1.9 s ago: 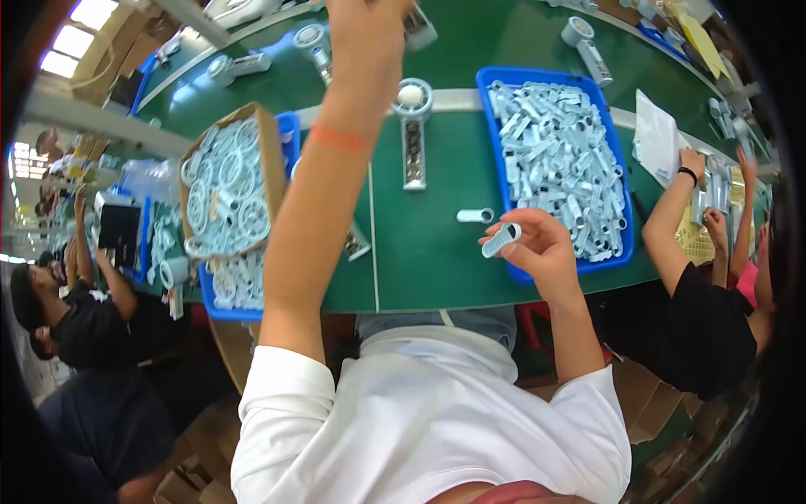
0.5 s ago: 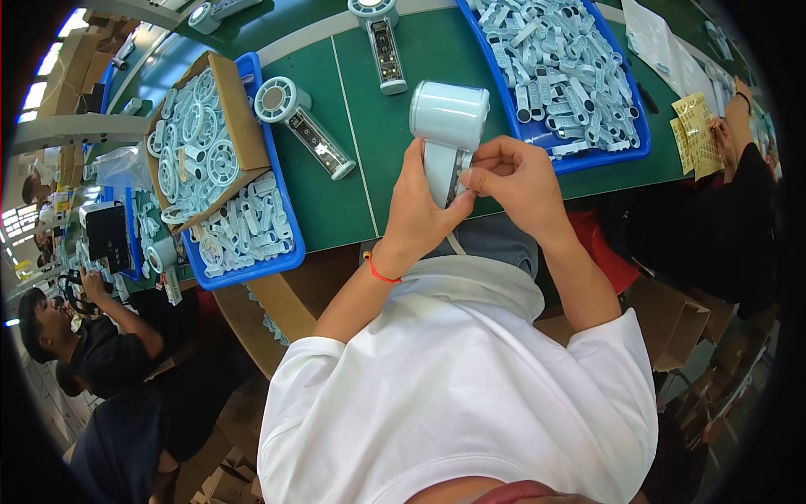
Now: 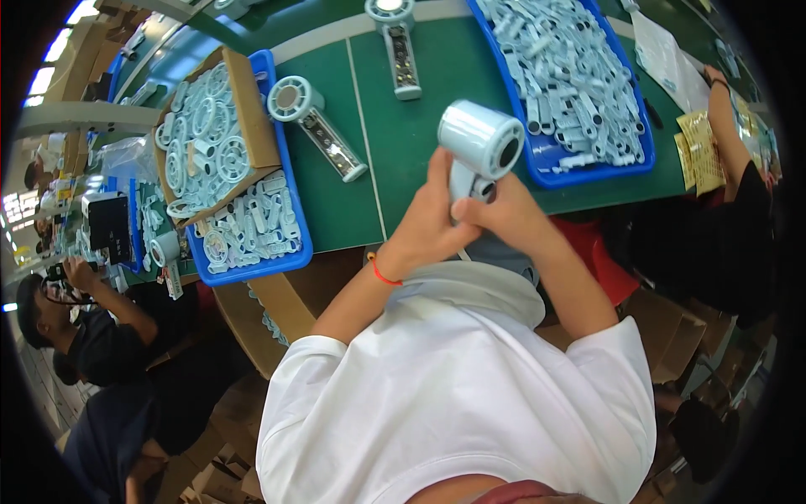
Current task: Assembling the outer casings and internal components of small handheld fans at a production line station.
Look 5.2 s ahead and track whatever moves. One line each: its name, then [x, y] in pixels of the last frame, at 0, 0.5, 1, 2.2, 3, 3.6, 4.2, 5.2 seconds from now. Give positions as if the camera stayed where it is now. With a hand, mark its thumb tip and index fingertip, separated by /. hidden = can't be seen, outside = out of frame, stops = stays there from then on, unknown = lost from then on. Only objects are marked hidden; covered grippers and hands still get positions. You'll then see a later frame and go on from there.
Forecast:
pale blue handheld fan: [476, 157] [488, 169] [442, 171] [444, 170] [267, 2] outside stops
pale blue handheld fan: [229, 3] [229, 3] [229, 3] [229, 3] [229, 3] outside [423, 136] [447, 150]
small oblong plastic handle cover: hidden hidden hidden hidden hidden [582, 137] [482, 168] [459, 184]
left hand: [478, 218]/[460, 148] [465, 248]/[473, 246] [447, 198]/[451, 153] [452, 199]/[453, 151] [286, 6]/[268, 10] outside [450, 184]/[420, 133] [464, 203]/[431, 144]
right hand: [453, 195]/[452, 162] [447, 179]/[447, 159] [476, 194]/[464, 151] [476, 192]/[464, 155] [572, 127]/[567, 101] [567, 141]/[564, 119] [482, 175]/[472, 143] [466, 183]/[472, 171]

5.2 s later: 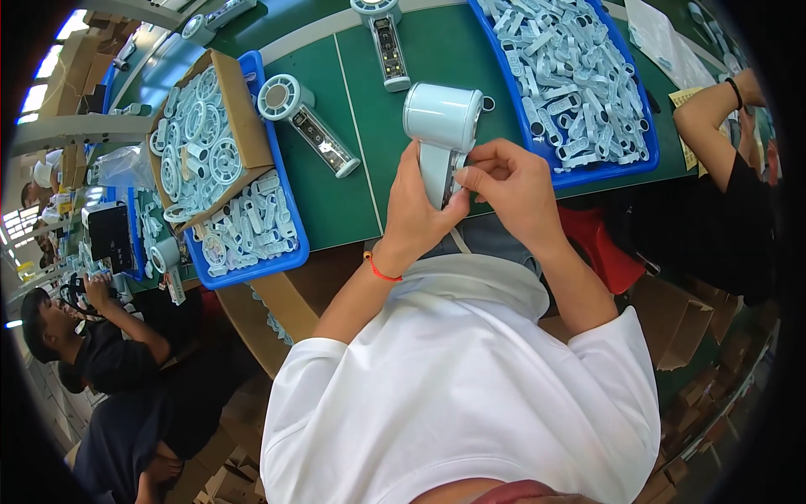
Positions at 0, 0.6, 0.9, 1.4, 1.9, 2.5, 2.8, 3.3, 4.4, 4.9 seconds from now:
pale blue handheld fan: [441, 139] [443, 136] [490, 150] [418, 161] [436, 174] [439, 175] [398, 163] [264, 4] outside outside
pale blue handheld fan: [217, 19] [217, 19] [217, 19] [217, 19] [217, 19] [217, 19] [217, 19] [217, 19] outside [434, 137]
small oblong plastic handle cover: [456, 174] [452, 171] hidden hidden hidden hidden [415, 194] hidden hidden hidden
left hand: [462, 193]/[425, 134] [458, 191]/[434, 143] [459, 196]/[425, 134] [472, 257]/[478, 250] [441, 194]/[441, 157] [448, 198]/[444, 158] [442, 186]/[405, 140] outside/[263, 14] outside [474, 200]/[434, 139]
right hand: [463, 172]/[469, 160] [450, 179]/[447, 155] [446, 178]/[449, 131] [428, 176]/[419, 131] [470, 193]/[451, 152] [469, 195]/[454, 157] [467, 186]/[457, 151] [547, 139]/[547, 121] [493, 175]/[479, 151] [470, 176]/[465, 147]

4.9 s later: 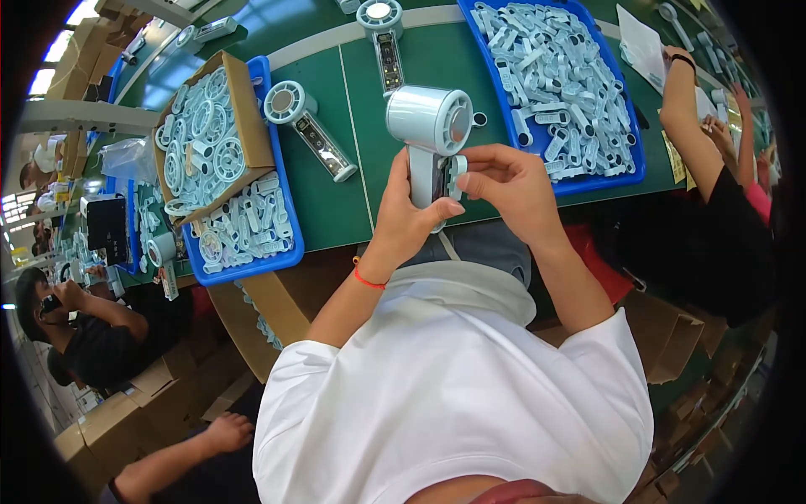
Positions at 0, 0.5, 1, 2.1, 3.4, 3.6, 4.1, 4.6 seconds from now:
pale blue handheld fan: [428, 145] [441, 145] [442, 139] [478, 179] [425, 181] [422, 175] [413, 121] outside
small oblong plastic handle cover: [457, 176] [454, 182] [453, 168] hidden hidden hidden [425, 149] hidden
left hand: [464, 204]/[428, 147] [464, 200]/[427, 144] [456, 186]/[432, 147] [433, 219]/[439, 212] [440, 197]/[436, 163] [442, 196]/[437, 162] [450, 162]/[421, 128] outside/[273, 11]
right hand: [460, 182]/[457, 155] [457, 181]/[463, 168] [450, 173]/[459, 169] [436, 180]/[436, 172] [457, 200]/[453, 168] [456, 197]/[455, 162] [530, 162]/[513, 135] [540, 143]/[531, 130]

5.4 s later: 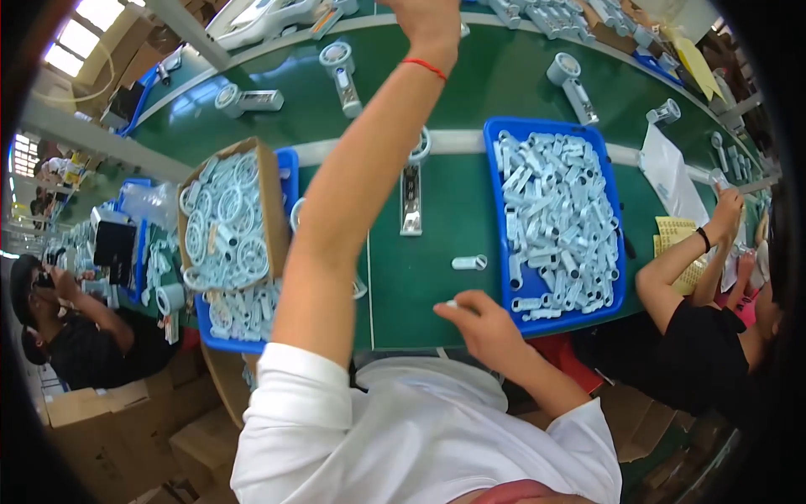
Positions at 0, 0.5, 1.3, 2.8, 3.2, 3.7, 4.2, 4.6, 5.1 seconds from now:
pale blue handheld fan: [441, 13] [408, 273] [434, 283] [433, 319] [413, 322] [404, 320] [401, 322] [399, 327] [398, 244]
small oblong plastic handle cover: [452, 305] [454, 303] [444, 308] hidden hidden hidden hidden hidden [407, 239]
left hand: outside [426, 312]/[411, 267] [448, 319]/[424, 269] [431, 377]/[433, 382] [417, 325]/[427, 295] [412, 317]/[423, 294] [413, 309]/[418, 293] [415, 315]/[418, 297] [429, 256]/[401, 212]
right hand: [457, 323]/[439, 305] [453, 314]/[450, 286] [448, 309]/[453, 293] [405, 317]/[410, 291] [445, 324]/[440, 289] [440, 319]/[435, 293] [435, 318]/[432, 292] [441, 320]/[433, 293] [530, 293]/[530, 279]

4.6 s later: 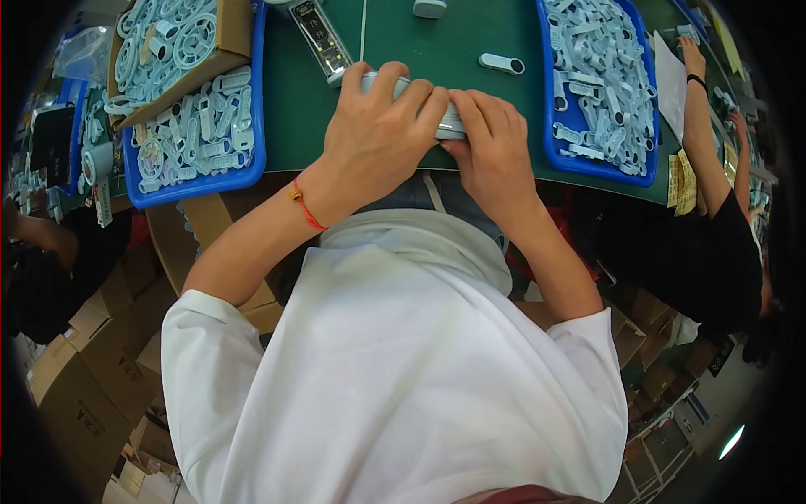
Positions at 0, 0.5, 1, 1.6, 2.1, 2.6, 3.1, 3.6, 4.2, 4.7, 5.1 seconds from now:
pale blue handheld fan: [419, 107] outside outside stops
pale blue handheld fan: outside outside outside hidden [441, 68] [458, 71] [463, 79] [463, 74] [532, 144] [412, 113] [412, 113]
small oblong plastic handle cover: hidden hidden [602, 133] [573, 134] [480, 104] [472, 119] [472, 123] [463, 112] hidden hidden hidden
left hand: [424, 124]/[433, 95] [474, 12]/outside outside unknown
right hand: [455, 142]/[454, 94] [569, 131]/[573, 112] [592, 131]/[596, 111] [569, 144]/[573, 110] [484, 113]/[482, 81] [478, 125]/[482, 102] [478, 123]/[480, 111] [460, 117]/[463, 107] [441, 118]/[449, 97] [445, 149]/[443, 96] [438, 146]/[450, 99]

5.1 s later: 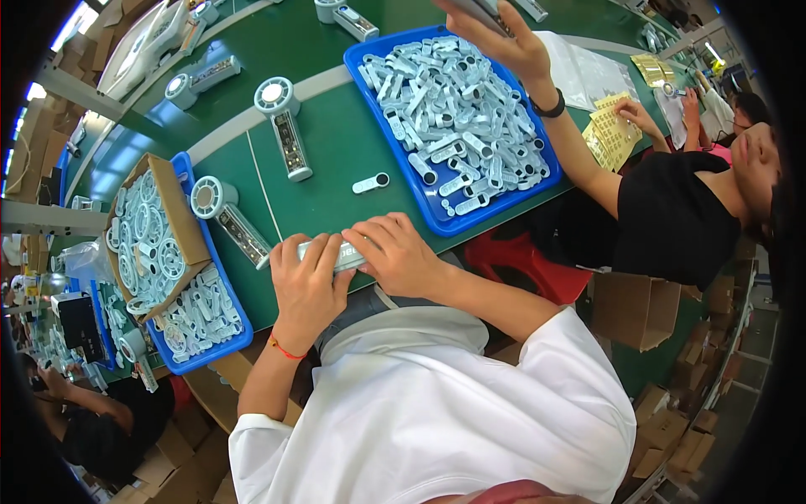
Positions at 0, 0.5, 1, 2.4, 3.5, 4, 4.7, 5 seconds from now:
pale blue handheld fan: [330, 255] [340, 238] [344, 211] [194, 103] hidden hidden hidden hidden
pale blue handheld fan: [200, 82] [200, 82] [200, 82] [200, 82] [334, 218] [355, 207] [368, 208] [373, 210]
small oblong plastic handle cover: hidden hidden hidden [421, 183] [374, 226] [372, 236] stops
left hand: [346, 270]/[337, 236] [346, 267]/[340, 229] [357, 260]/[334, 210] [265, 18]/[239, 60] [357, 245]/[332, 210] [387, 255]/[342, 204] [379, 257]/[351, 212] [382, 263]/[356, 214]
right hand: [363, 266]/[349, 232] [372, 258]/[349, 224] [360, 252]/[353, 218] [418, 198]/[409, 182] [376, 230]/[368, 204] [375, 237]/[376, 216] [368, 242]/[368, 211] [367, 245]/[361, 219]

